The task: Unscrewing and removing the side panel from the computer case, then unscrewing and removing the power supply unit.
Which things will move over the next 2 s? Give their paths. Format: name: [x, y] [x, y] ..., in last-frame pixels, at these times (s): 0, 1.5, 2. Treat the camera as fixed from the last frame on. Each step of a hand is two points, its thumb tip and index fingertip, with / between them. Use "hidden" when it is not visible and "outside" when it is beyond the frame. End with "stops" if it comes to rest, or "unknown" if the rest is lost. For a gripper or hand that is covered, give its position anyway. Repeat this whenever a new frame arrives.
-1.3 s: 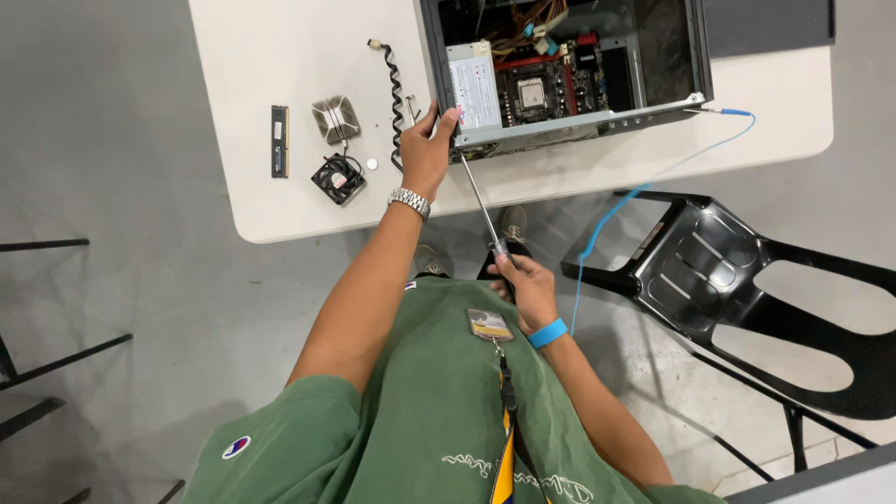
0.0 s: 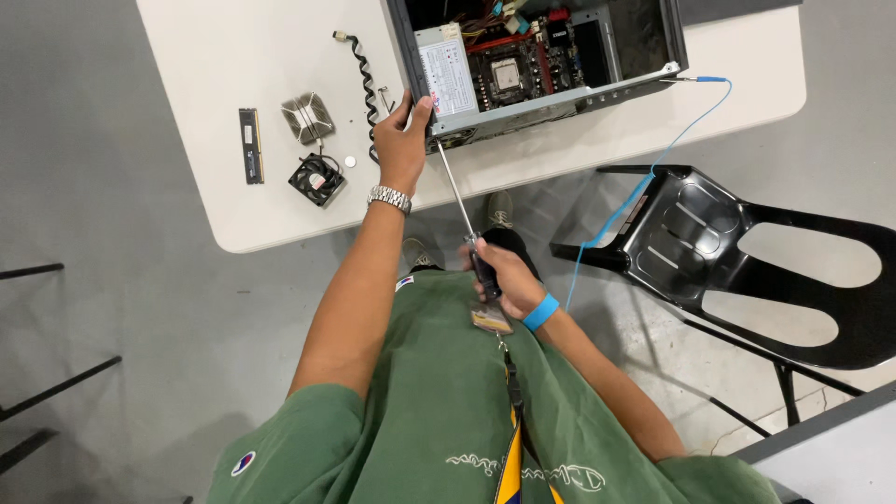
black-handled screwdriver: [469, 225] [487, 217] [520, 217]
left hand: [433, 97]/[427, 91] [448, 105]/[423, 99] [468, 122]/[443, 111]
right hand: [477, 251]/[471, 266] [486, 258]/[500, 245] [532, 263]/[550, 245]

